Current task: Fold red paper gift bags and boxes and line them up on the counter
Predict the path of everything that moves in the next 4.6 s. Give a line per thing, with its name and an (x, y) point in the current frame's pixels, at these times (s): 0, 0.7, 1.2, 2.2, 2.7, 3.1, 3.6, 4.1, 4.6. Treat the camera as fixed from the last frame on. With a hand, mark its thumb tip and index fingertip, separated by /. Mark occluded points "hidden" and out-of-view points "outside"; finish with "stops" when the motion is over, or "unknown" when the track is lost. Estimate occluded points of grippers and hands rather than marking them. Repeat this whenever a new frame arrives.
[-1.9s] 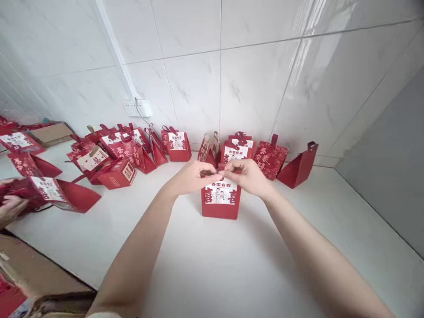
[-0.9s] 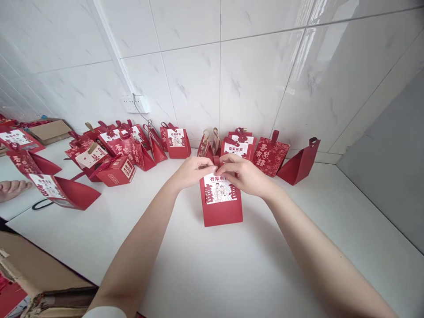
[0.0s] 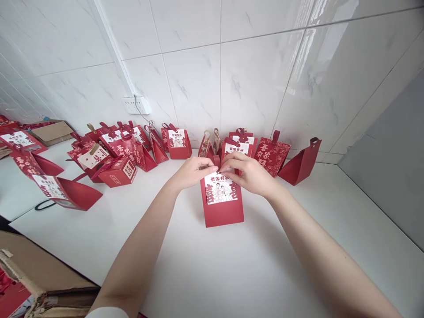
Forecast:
red gift box with white label and window: (223, 199) (222, 199) (222, 198) (218, 191) (220, 192) (221, 180) (222, 182) (221, 184) (221, 185)
left hand: (218, 168)/(214, 176) (220, 170)/(216, 178) (221, 176)/(218, 180) (218, 163)/(215, 169) (217, 163)/(216, 169) (221, 168)/(222, 167) (220, 169)/(219, 170) stops
right hand: (228, 173)/(221, 173) (225, 168)/(224, 168) (223, 164)/(225, 170) (225, 168)/(219, 167) (225, 169)/(221, 170) (228, 168)/(227, 168) (228, 169)/(227, 171) (229, 171)/(226, 171) (228, 173)/(226, 173)

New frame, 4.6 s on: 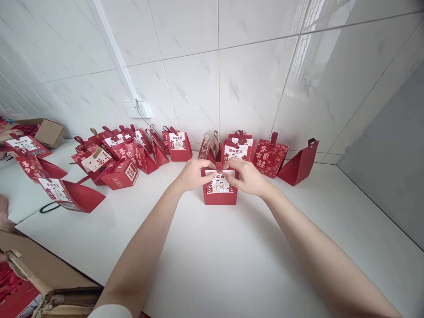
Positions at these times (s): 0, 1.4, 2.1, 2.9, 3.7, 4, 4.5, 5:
red gift box with white label and window: (220, 186) (223, 189) (225, 189) (225, 190) (218, 176) (214, 186) (217, 178) (223, 186)
left hand: (215, 174)/(217, 174) (227, 175)/(224, 175) (224, 172)/(222, 165) (220, 170)/(219, 170) (213, 159)/(210, 158) (213, 197)/(211, 175) (202, 180)/(202, 179) (210, 193)/(213, 190)
right hand: (227, 174)/(225, 174) (234, 161)/(226, 156) (235, 172)/(227, 169) (233, 172)/(229, 173) (237, 178)/(233, 153) (231, 204)/(225, 182) (230, 200)/(228, 183) (242, 194)/(234, 182)

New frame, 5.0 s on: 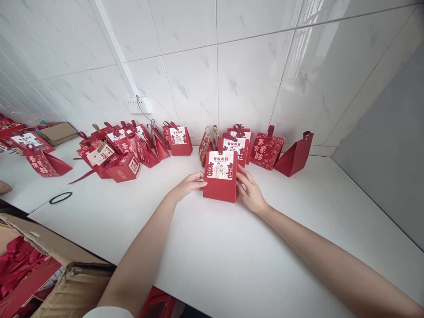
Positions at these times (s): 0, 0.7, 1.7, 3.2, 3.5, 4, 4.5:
red gift box with white label and window: (221, 176) (207, 174) (197, 176) (218, 173) (213, 170) (213, 177) (212, 185)
right hand: (238, 182)/(231, 172) (229, 198)/(218, 184) (229, 194)/(225, 181) (230, 196)/(227, 181) (227, 197)/(229, 174) (234, 187)/(233, 192) (241, 178)/(238, 182)

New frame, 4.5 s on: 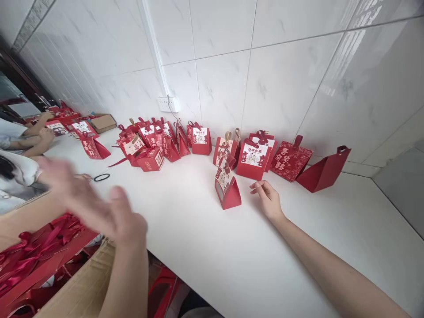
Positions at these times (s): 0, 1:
red gift box with white label and window: (227, 186) (214, 184)
left hand: (148, 185)/(105, 155) (209, 184)/(208, 167)

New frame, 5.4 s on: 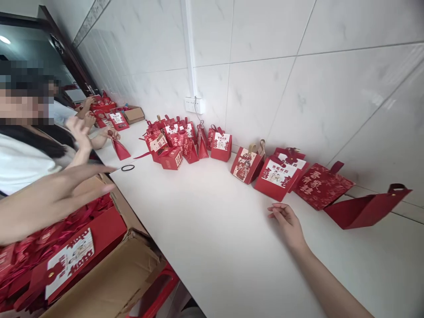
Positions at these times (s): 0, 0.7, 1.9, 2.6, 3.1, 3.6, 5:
red gift box with gold ribbon and couple illustration: (246, 165) (245, 163) (251, 197) (258, 191) (251, 181) (246, 183) (249, 179)
right hand: (275, 209)/(274, 206) (273, 203)/(271, 202) (259, 181)/(260, 186) (269, 178)/(263, 178) (263, 184)/(263, 188) (257, 196)/(253, 190) (258, 189)/(256, 186)

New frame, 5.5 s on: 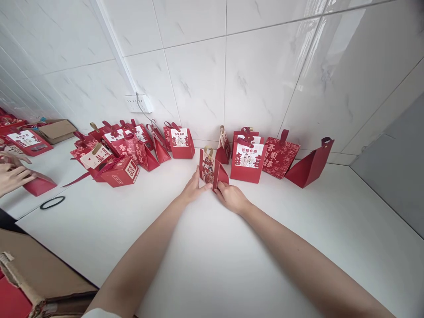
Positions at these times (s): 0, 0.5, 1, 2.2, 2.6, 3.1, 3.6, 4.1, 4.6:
red gift box with gold ribbon and couple illustration: (212, 170) (212, 172) (212, 173) (213, 176) (214, 175) (214, 177) (212, 177) (211, 179) (218, 179)
left hand: (212, 184)/(203, 164) (212, 186)/(203, 165) (213, 189)/(207, 194) (208, 188)/(206, 192) (204, 195)/(204, 197) (207, 196)/(206, 199) (211, 193)/(205, 199) (212, 195)/(208, 195) (190, 178)/(190, 178)
right hand: (216, 190)/(216, 190) (222, 186)/(225, 188) (222, 184)/(224, 187) (220, 186)/(223, 191) (222, 191)/(227, 196) (222, 193)/(226, 197) (221, 190)/(229, 198) (221, 190)/(225, 193) (232, 178)/(231, 184)

